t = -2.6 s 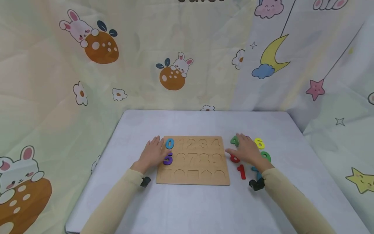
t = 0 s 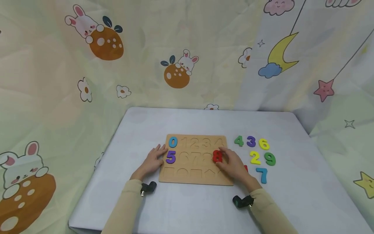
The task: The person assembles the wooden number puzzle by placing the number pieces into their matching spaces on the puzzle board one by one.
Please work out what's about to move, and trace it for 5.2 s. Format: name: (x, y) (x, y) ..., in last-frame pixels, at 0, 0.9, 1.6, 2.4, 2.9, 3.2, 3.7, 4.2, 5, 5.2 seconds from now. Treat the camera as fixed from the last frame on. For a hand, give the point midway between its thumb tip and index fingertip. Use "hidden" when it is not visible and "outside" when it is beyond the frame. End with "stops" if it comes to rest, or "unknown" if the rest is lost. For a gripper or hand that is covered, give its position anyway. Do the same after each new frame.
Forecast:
red number 8 piece: (217, 156) (209, 158) (208, 158) stops
red number 1 piece: (246, 168) (246, 168) (246, 168) (246, 168) (246, 168) (246, 168) (245, 172) (242, 170) (231, 159) (228, 157)
right hand: (219, 156) (211, 158) (210, 158) (224, 156) (238, 163) (245, 166) (248, 172) (245, 170) (233, 158) (230, 156)

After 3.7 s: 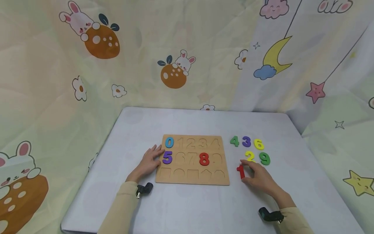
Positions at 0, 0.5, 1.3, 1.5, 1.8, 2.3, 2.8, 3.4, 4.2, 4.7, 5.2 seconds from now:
red number 1 piece: (241, 171) (239, 169) (228, 159) (225, 157) (221, 153) (215, 150) (208, 144) (200, 146) (188, 145) (185, 143) (182, 142)
right hand: (244, 171) (241, 170) (229, 158) (226, 156) (222, 152) (217, 148) (209, 144) (200, 145) (189, 144) (185, 142) (183, 141)

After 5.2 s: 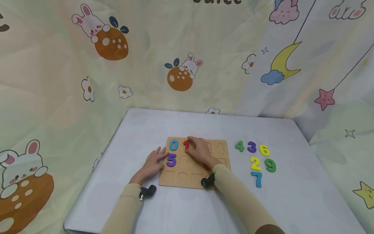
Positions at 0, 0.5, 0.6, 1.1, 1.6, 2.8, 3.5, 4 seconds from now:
right hand: (188, 144) (186, 145) (186, 145) (189, 145) (203, 144) (239, 143) (242, 145) (241, 146)

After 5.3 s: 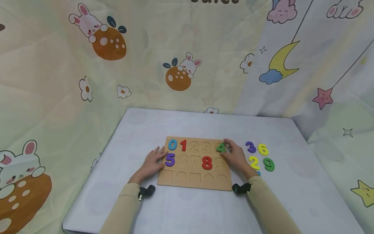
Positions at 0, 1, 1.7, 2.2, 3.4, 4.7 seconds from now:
purple number 3 piece: (250, 147) (250, 147) (250, 146) (250, 145) (248, 146) (232, 145)
right hand: (224, 147) (223, 147) (240, 143) (251, 144) (250, 145) (234, 144)

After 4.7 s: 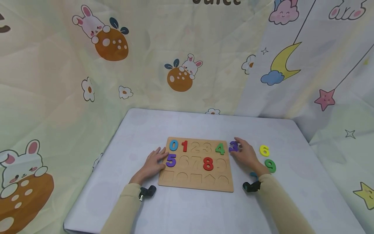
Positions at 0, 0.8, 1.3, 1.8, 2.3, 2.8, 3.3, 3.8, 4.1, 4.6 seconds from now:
purple number 3 piece: (234, 146) (221, 146) (213, 145) (208, 147) stops
right hand: (235, 145) (222, 144) (213, 144) (209, 146) (208, 146) (212, 145) (228, 147) (245, 152) (252, 155) (255, 160)

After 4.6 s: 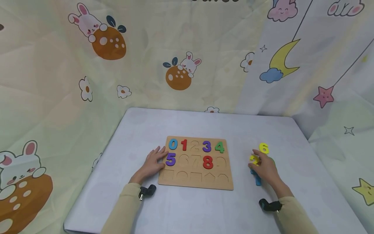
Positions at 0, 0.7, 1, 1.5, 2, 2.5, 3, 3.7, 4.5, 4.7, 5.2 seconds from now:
yellow number 2 piece: (255, 160) (255, 161) (255, 161) (251, 158) (240, 155) (232, 152) (225, 150) (214, 148) (205, 147) (202, 147) (196, 146)
right hand: (254, 158) (256, 161) (256, 161) (254, 156) (243, 153) (234, 151) (227, 149) (216, 147) (205, 146) (203, 146) (196, 145)

